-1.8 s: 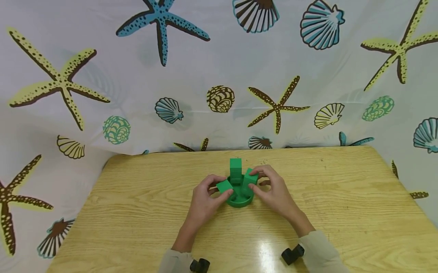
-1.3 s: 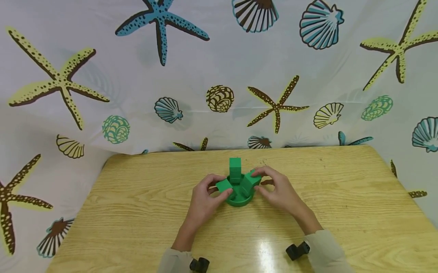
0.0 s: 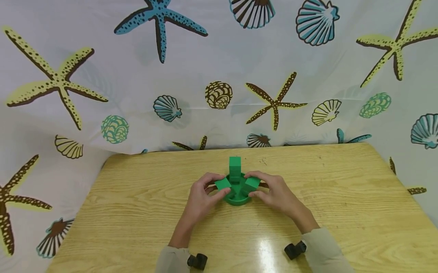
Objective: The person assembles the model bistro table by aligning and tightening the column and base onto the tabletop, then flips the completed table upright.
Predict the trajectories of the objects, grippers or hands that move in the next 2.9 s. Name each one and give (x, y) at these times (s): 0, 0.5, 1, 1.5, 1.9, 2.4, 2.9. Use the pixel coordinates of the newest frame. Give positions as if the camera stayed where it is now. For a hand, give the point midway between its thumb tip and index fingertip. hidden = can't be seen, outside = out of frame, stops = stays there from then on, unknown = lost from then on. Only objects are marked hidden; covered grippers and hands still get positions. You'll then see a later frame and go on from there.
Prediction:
green round-top model table: (237, 190) (238, 189) (237, 191) (237, 184) (239, 164) (241, 167) (241, 174)
green square table leg: (250, 186) (252, 183) (250, 187) (249, 172) (250, 151) (253, 149) hidden
left hand: (215, 179) (216, 178) (216, 184) (216, 176) (214, 167) stops
right hand: (233, 181) (233, 177) (234, 183) (236, 177) (240, 166) stops

